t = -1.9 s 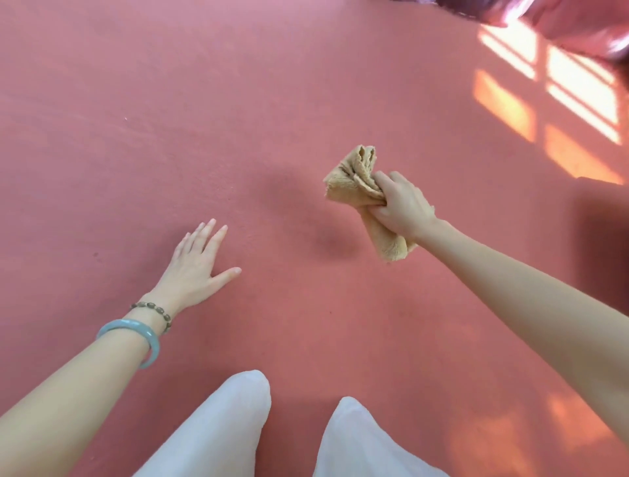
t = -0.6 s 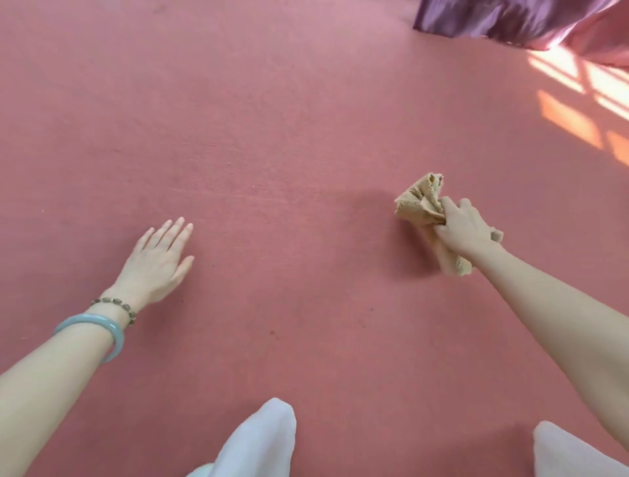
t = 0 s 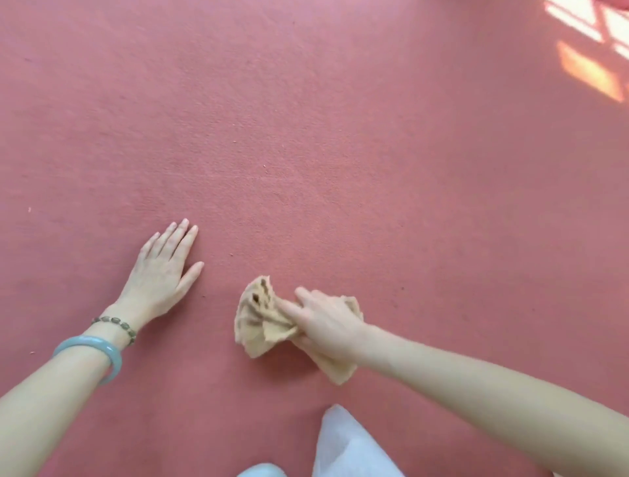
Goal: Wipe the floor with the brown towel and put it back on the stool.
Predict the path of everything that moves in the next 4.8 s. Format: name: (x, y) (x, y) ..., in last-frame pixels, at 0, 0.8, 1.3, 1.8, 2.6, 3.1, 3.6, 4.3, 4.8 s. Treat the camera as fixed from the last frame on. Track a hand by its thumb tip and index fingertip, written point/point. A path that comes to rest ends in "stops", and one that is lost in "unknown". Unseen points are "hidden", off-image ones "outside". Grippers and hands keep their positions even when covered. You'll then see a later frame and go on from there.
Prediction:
brown towel: (291, 327) (255, 259) (329, 197) (265, 182) (350, 137) (118, 197) (220, 107) (49, 237) (6, 166)
left hand: (198, 262)/(188, 230) (191, 267)/(183, 231) (145, 265)/(132, 232) (108, 263)/(94, 232) (106, 270)/(94, 233) (112, 266)/(88, 228) (112, 265)/(84, 225) outside outside
right hand: (292, 328)/(286, 308) (256, 263)/(249, 253) (338, 195)/(330, 180) (264, 183)/(265, 171) (351, 131)/(361, 123) (122, 193)/(119, 183) (215, 100)/(220, 91) (44, 232)/(40, 224) (2, 162)/outside

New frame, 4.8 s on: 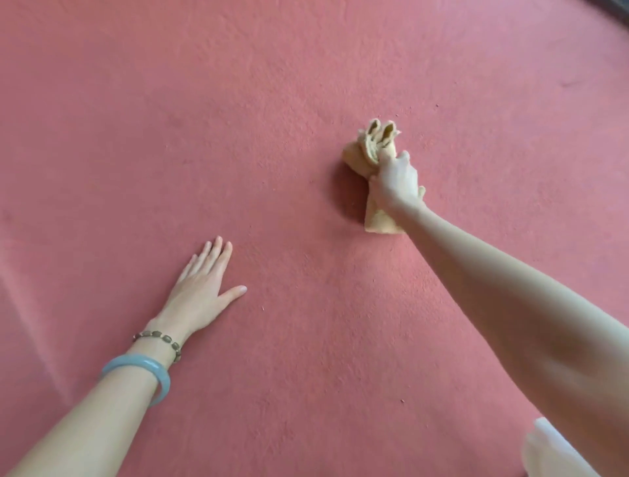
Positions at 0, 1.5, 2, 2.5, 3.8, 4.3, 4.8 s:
brown towel: (379, 175) (363, 135) (372, 210) (304, 340) (457, 274) (493, 249) hidden
left hand: (244, 281)/(227, 237) (240, 279)/(222, 237) (243, 279)/(224, 235) (228, 290)/(218, 251) (309, 309)/(307, 267) (337, 305)/(319, 266) unknown
right hand: (384, 174)/(381, 160) (369, 132)/(368, 124) (377, 207)/(370, 194) (309, 349)/(295, 326) (464, 273)/(467, 263) (495, 246)/(497, 235) unknown

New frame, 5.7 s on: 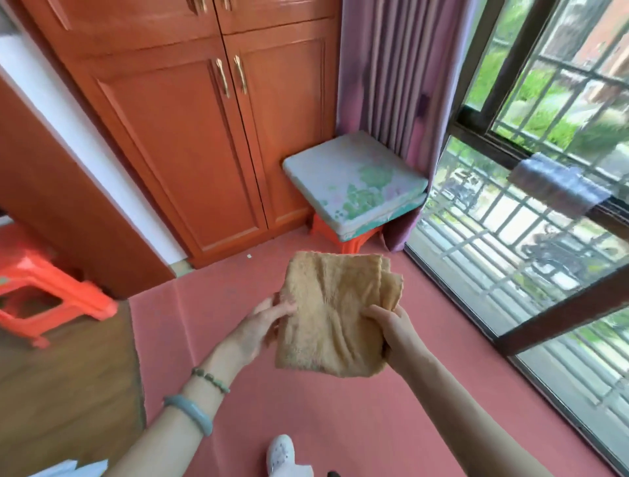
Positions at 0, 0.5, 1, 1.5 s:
brown towel: (337, 313) (295, 218) (316, 149) (333, 126)
left hand: (303, 306)/(306, 301) (265, 210)/(270, 199) (295, 142)/(299, 133) (319, 121)/(326, 112)
right hand: (361, 312)/(358, 300) (314, 221)/(316, 215) (331, 155)/(332, 150) (341, 130)/(346, 130)

